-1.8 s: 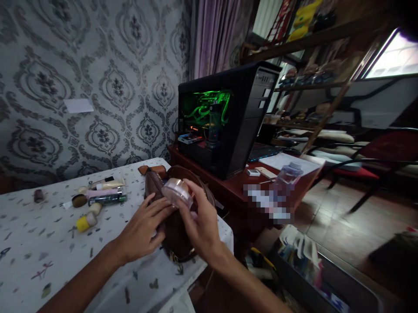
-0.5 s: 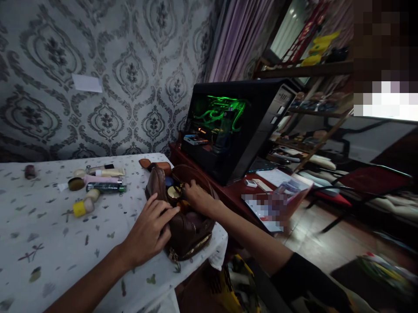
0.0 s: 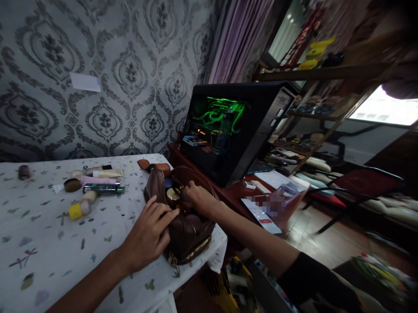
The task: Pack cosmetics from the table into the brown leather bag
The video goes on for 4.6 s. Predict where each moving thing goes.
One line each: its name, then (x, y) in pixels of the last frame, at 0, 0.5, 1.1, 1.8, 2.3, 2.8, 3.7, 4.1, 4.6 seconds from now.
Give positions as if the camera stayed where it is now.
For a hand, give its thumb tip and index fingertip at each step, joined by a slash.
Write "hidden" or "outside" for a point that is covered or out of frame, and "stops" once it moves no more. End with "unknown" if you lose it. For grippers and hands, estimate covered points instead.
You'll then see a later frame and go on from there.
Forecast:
left hand: (164, 225)/(184, 210) (165, 225)/(184, 210) (164, 226)/(183, 211) (163, 225)/(181, 209) (166, 227)/(180, 209) (156, 213)/(161, 193) (86, 200)/(85, 193) (92, 197)/(103, 182) (103, 196)/(104, 187)
right hand: (192, 195)/(188, 194) (192, 195)/(187, 193) (193, 193)/(187, 189) (129, 303)/(116, 290) unknown

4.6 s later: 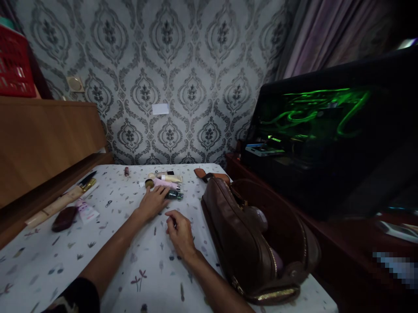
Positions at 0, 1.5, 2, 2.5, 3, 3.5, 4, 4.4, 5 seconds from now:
beige foundation bottle with black cap: (167, 173) (166, 174) (164, 174) (162, 173) (137, 171) (135, 182) (133, 191) (132, 195) (131, 207)
left hand: (168, 198)/(169, 190) (165, 174)/(162, 172) unknown

